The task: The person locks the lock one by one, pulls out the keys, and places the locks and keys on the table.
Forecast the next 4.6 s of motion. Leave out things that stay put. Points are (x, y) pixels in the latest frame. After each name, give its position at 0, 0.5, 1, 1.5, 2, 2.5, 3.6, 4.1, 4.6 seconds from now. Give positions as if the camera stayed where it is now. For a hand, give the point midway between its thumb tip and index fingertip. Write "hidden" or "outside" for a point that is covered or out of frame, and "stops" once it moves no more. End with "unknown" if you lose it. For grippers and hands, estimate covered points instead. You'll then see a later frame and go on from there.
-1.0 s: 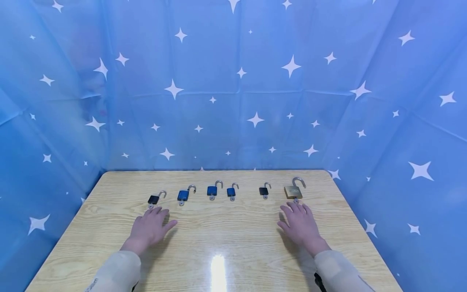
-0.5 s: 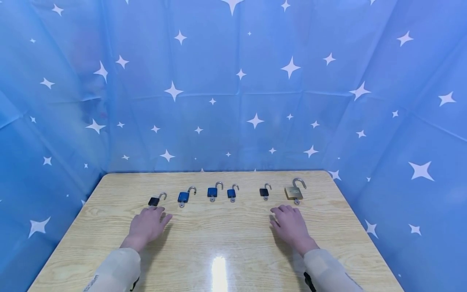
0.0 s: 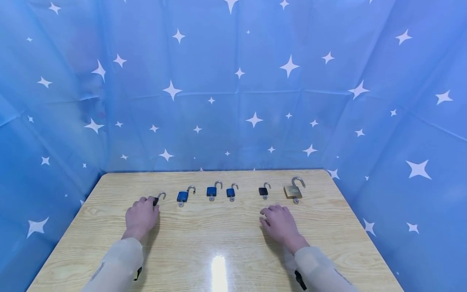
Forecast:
black padlock: (155, 201) (153, 199) (155, 199) (154, 199) (155, 199) (157, 198) (194, 204) (210, 206) (218, 207)
left hand: (160, 204) (156, 201) (157, 202) (157, 202) (157, 199) (163, 198) (201, 203) (216, 205) (225, 205)
right hand: (267, 217) (257, 218) (255, 217) (254, 217) (255, 217) (255, 216) (251, 214) (245, 207) (243, 201)

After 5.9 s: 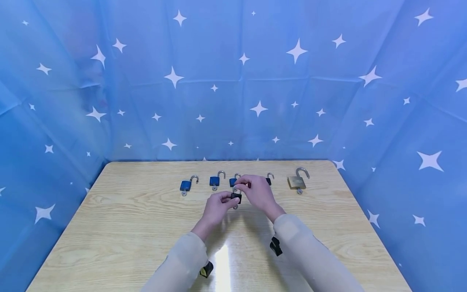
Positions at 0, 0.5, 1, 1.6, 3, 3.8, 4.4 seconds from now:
black padlock: (236, 197) (237, 198) (237, 197) (235, 198) (235, 200) (227, 190) (227, 189)
small silver key: (236, 207) (236, 207) hidden hidden (235, 209) (229, 198) (231, 198)
left hand: (245, 198) (245, 197) (245, 197) (242, 197) (243, 198) (233, 189) (234, 190)
right hand: (241, 185) (241, 186) (241, 186) (239, 187) (239, 189) (241, 197) (238, 198)

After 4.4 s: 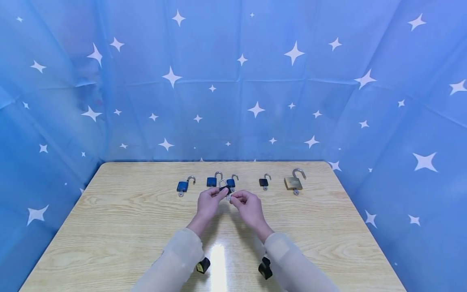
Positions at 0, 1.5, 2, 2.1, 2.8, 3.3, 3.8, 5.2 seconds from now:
black padlock: (225, 190) (227, 190) (227, 190) (227, 190) (219, 189) (211, 197) (205, 209) (202, 212)
small silver key: (229, 198) (231, 198) (232, 199) (232, 200) (227, 209) (224, 219) (220, 224) (216, 228)
left hand: (232, 191) (233, 189) (233, 191) (232, 190) (226, 188) (219, 198) (212, 210) (207, 211)
right hand: (236, 198) (236, 199) (236, 202) (236, 203) (236, 212) (232, 224) (226, 229) (223, 233)

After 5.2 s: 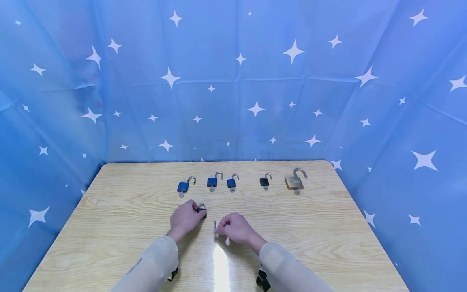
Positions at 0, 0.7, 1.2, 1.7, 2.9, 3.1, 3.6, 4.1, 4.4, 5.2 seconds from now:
small silver key: (215, 229) (213, 230) (206, 231) (204, 229) stops
left hand: (207, 212) (205, 210) (193, 205) (188, 204) (186, 207) (186, 207) (186, 206) (186, 204) (180, 196) (187, 191)
right hand: (223, 233) (221, 236) (218, 235) (215, 232) (211, 233) (211, 233) (213, 228) (228, 220) (242, 215) (255, 214)

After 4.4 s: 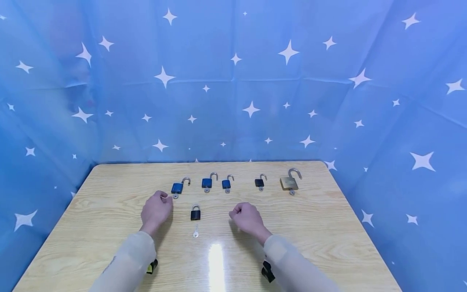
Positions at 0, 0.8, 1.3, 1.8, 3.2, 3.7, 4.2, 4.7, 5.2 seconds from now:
blue padlock with key: (177, 188) (177, 188) (178, 187) (177, 187) (174, 190) (177, 190) (184, 187) (201, 190) (213, 195)
left hand: (174, 197) (181, 192) (181, 187) (181, 187) (178, 192) (182, 188) (190, 187) (209, 189) (222, 194)
right hand: (237, 216) (250, 215) (251, 215) (251, 215) (248, 215) (248, 215) (246, 215) (246, 214) (243, 205)

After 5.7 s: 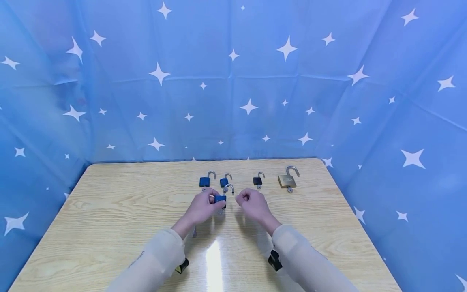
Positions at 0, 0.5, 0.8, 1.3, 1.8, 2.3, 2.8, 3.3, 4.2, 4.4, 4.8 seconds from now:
left hand: (229, 201) (232, 205) (232, 206) (232, 206) (231, 206) (232, 206) (230, 207) (233, 209) (225, 213) (225, 213) (229, 214)
right hand: (243, 200) (242, 188) (241, 187) (240, 189) (239, 189) (235, 189) (232, 189) (230, 191) stops

